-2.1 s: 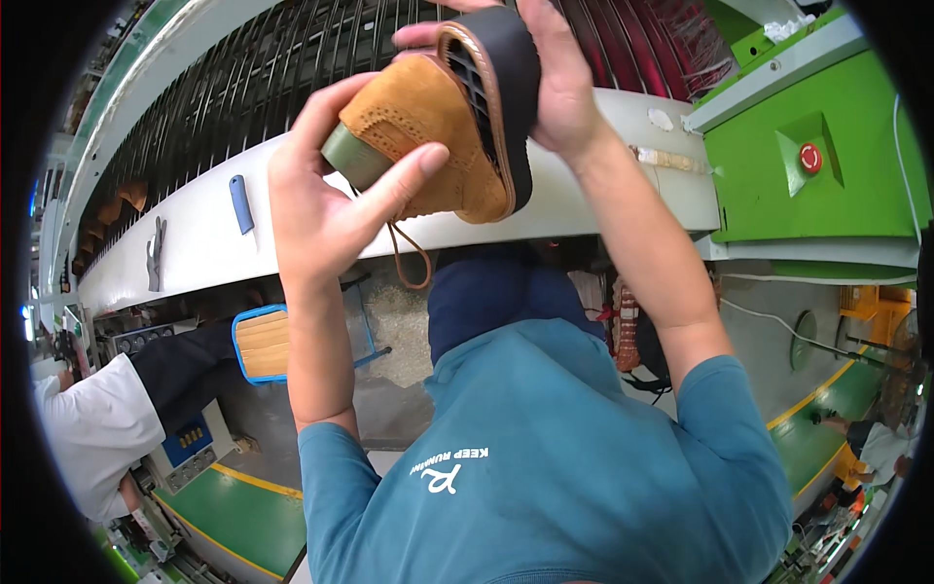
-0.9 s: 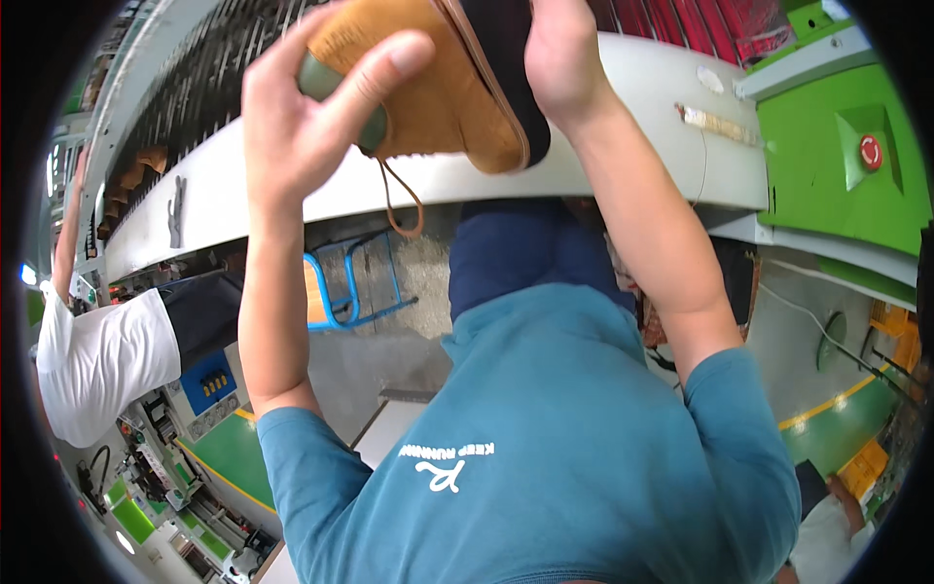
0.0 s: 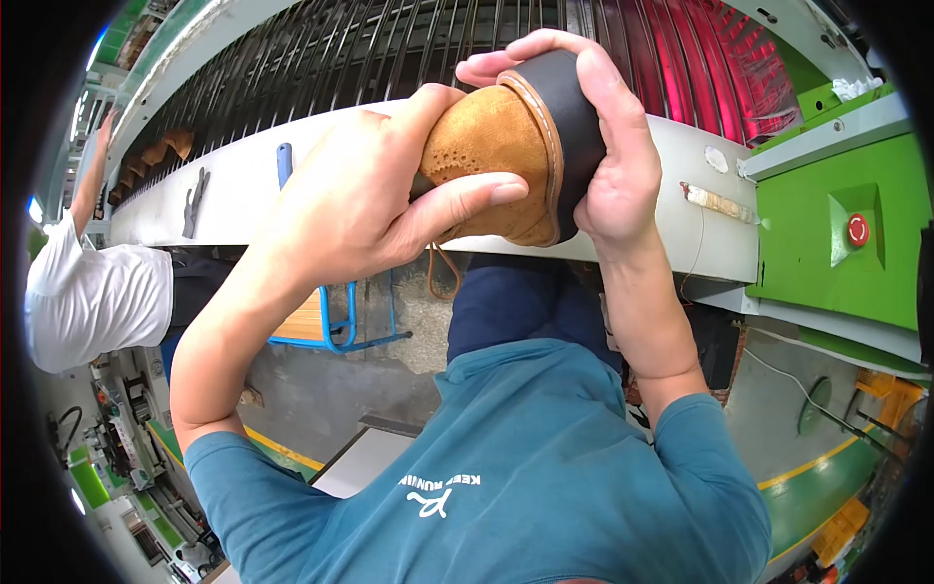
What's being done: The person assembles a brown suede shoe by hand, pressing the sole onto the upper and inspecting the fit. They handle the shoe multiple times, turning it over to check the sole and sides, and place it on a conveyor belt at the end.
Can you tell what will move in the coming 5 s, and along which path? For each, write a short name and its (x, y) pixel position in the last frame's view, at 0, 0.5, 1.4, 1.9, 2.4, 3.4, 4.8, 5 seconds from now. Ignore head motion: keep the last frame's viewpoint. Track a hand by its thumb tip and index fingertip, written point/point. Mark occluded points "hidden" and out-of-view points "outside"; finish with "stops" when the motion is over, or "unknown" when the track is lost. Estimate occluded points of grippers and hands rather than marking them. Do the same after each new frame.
brown suede shoe upper on green last: (489, 153) (532, 145) (630, 193) (612, 264) (518, 253) (527, 220) (587, 191) (575, 196)
black rubber sole with tan welt: (569, 131) (607, 130) (698, 167) (677, 270) (585, 260) (530, 272) (590, 225) (590, 231)
left hand: (509, 197)/(466, 115) (552, 197)/(499, 104) (623, 264)/(601, 141) (627, 331)/(608, 249) (525, 395)/(454, 222) (503, 280)/(503, 177) (600, 246)/(595, 167) (609, 237)/(606, 172)
right hand: (605, 60)/(511, 43) (623, 78)/(545, 46) (668, 186)/(674, 84) (680, 345)/(689, 262) (516, 400)/(503, 354) (560, 266)/(576, 188) (621, 175)/(617, 169) (641, 159)/(621, 181)

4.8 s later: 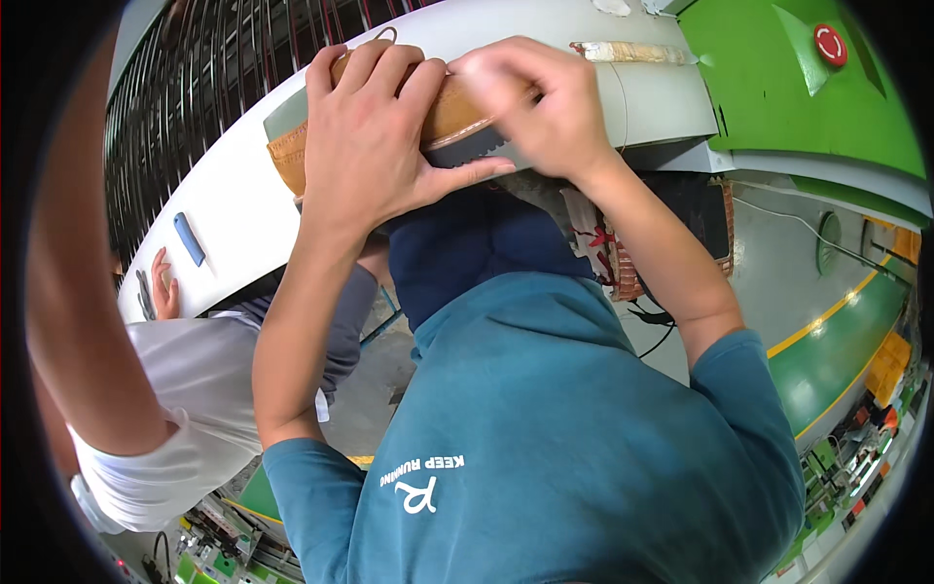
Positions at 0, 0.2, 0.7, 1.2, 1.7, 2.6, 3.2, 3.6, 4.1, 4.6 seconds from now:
brown suede shoe upper on green last: (438, 109) (429, 121) (403, 121) (386, 124) (371, 130) (364, 136) (377, 122) (390, 134) stops
black rubber sole with tan welt: (460, 146) (466, 152) (470, 157) (470, 171) (470, 168) (469, 172) (345, 199) (347, 205) (371, 205) (369, 204)
tape-wrapped hand tool: (633, 53) (633, 53) (633, 53) (620, 57) outside (382, 42) (632, 30) (638, 39) stops
left hand: (491, 162)/(438, 76) (498, 147)/(454, 76) (520, 163)/(469, 90) (534, 183)/(470, 99) (533, 177)/(468, 99) (529, 176)/(489, 92) (538, 163)/(485, 96) (543, 180)/(495, 103) stops
right hand: (461, 72)/(466, 66) (483, 39)/(482, 76) (600, 28)/(607, 14) (622, 65)/(617, 42) outside outside/(389, 29) (618, 29)/(616, 21) outside outside outside

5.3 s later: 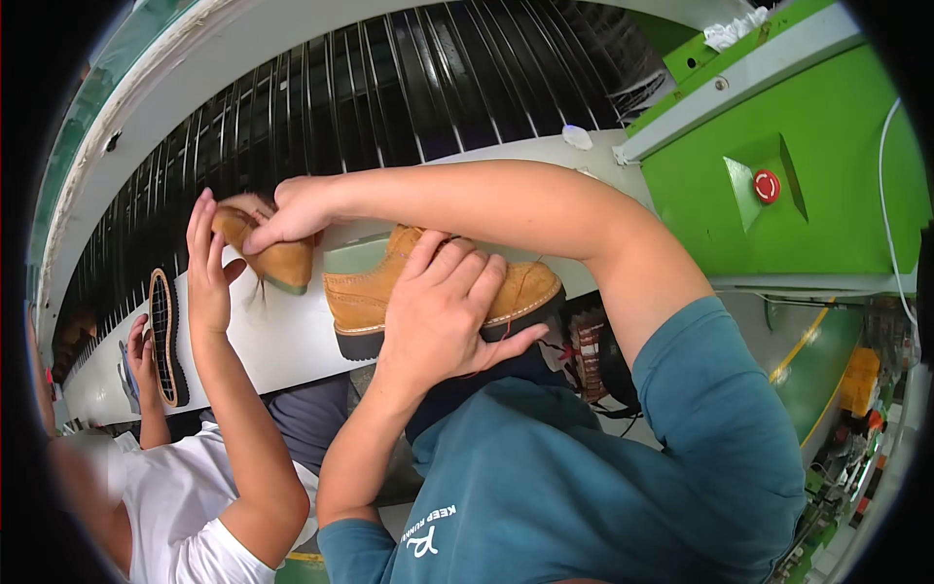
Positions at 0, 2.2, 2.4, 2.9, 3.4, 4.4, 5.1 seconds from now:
brown suede shoe upper on green last: (416, 285) (438, 283) (443, 278) (425, 246) (369, 211) (340, 254) (340, 254)
black rubber sole with tan welt: (372, 345) (463, 334) (465, 327) (458, 295) (397, 253) (379, 279) (379, 279)
brown suede shoe upper on green last: (270, 251) (120, 442) stops
black rubber sole with tan welt: (166, 336) (166, 336) (166, 336) (166, 336) (166, 336) (144, 336) (119, 395)
left hand: (531, 323)/(499, 261) (452, 330)/(432, 225) (447, 327)/(433, 226) (441, 307)/(400, 211) (398, 270)/(370, 214) (182, 306)/(151, 305) (178, 300)/(144, 313)
right hand: (242, 253)/(287, 238) (469, 334)/(471, 263) (471, 327)/(471, 257) (586, 238)/(578, 222) (157, 270)/(175, 234) (134, 260)/(142, 242) (113, 299)/(127, 279)

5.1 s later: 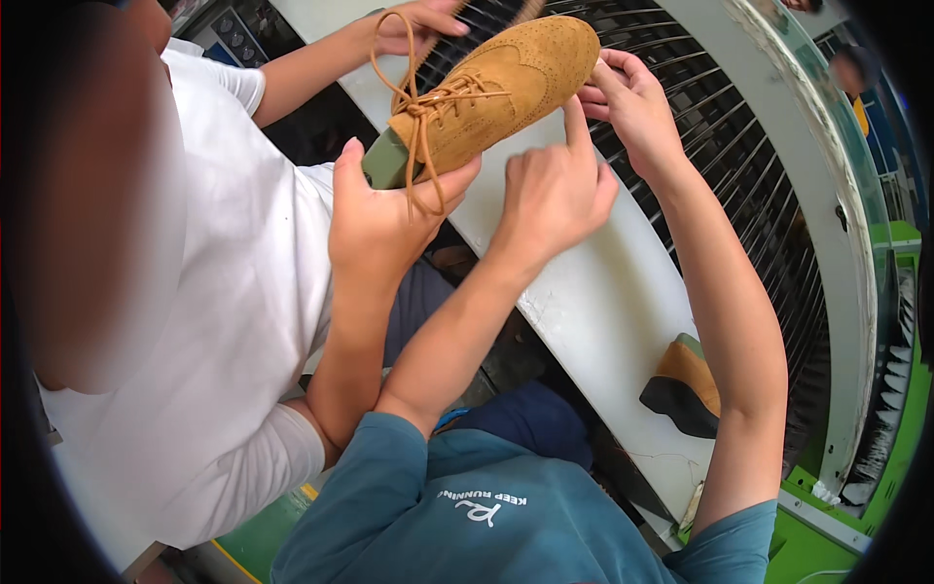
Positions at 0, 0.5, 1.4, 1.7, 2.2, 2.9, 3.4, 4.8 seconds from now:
brown suede shoe upper on green last: (689, 374) (689, 374) (698, 368) (697, 377) (677, 398) (690, 376) (708, 497) (689, 440)
black rubber sole with tan welt: (679, 407) (679, 407) (676, 397) (674, 402) (646, 428) (652, 410) (674, 529) (653, 476)
left hand: (601, 169)/(556, 97) (598, 265)/(593, 219) (640, 339)/(647, 283) (660, 421)/(713, 345) (646, 439)/(708, 394) (669, 486)/(757, 383) (679, 539)/(755, 504) (650, 476)/(723, 425)
right hand: (586, 53)/(585, 61) (589, 36)/(623, 183) (685, 446)/(743, 380) (680, 429)/(728, 391) (660, 447)/(724, 425) (685, 461)/(712, 420) outside/(784, 478) (714, 486)/(748, 455)

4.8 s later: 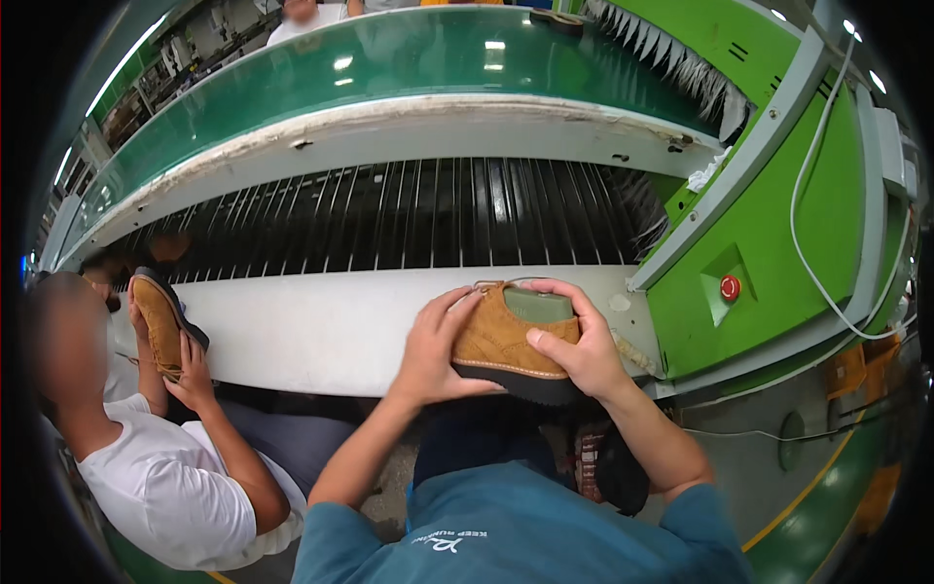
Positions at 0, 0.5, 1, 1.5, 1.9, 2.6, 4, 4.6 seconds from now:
brown suede shoe upper on green last: (504, 333) (487, 334) (501, 327) (508, 327) (497, 327) (475, 297) (561, 107) (398, 28)
black rubber sole with tan welt: (514, 384) (495, 378) (499, 363) (510, 367) (488, 359) (432, 296) (479, 108) (396, 61)
left hand: (502, 388)/(478, 297) (486, 382)/(461, 305) (503, 366)/(470, 303) (508, 365)/(476, 303) (373, 296)/(443, 287) (361, 181)/(460, 194) (427, 217)/(447, 230) (454, 263)/(447, 261)
right hand: (528, 335)/(531, 281) (519, 343)/(525, 289) (514, 377)/(538, 281) (523, 349)/(549, 284) (545, 327)/(563, 289) (496, 376)/(545, 325) (552, 219)/(566, 166) (391, 24)/(437, 15)

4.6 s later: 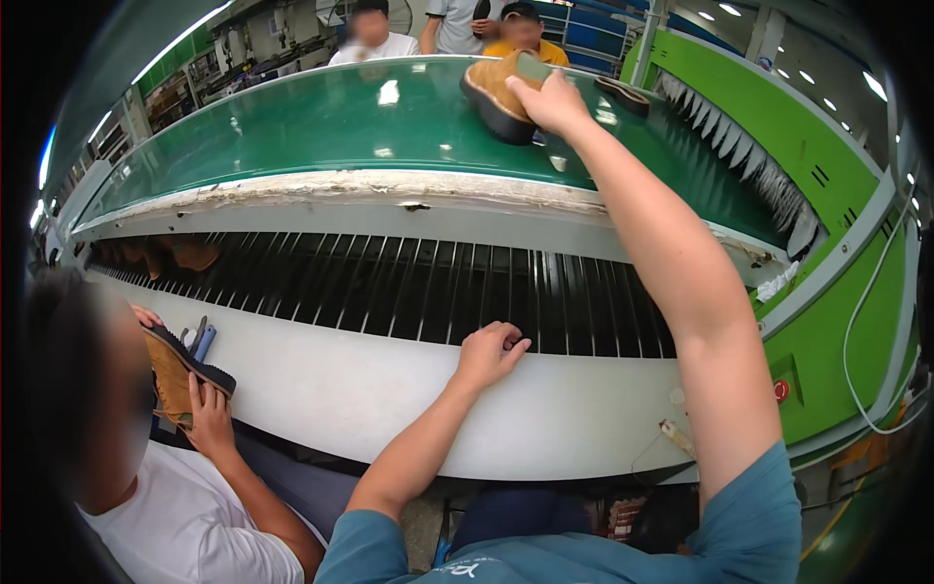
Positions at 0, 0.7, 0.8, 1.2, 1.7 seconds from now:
right hand: (501, 76)/(541, 76) (353, 522)/(378, 502) (348, 549)/(378, 533) outside/(398, 571) outside

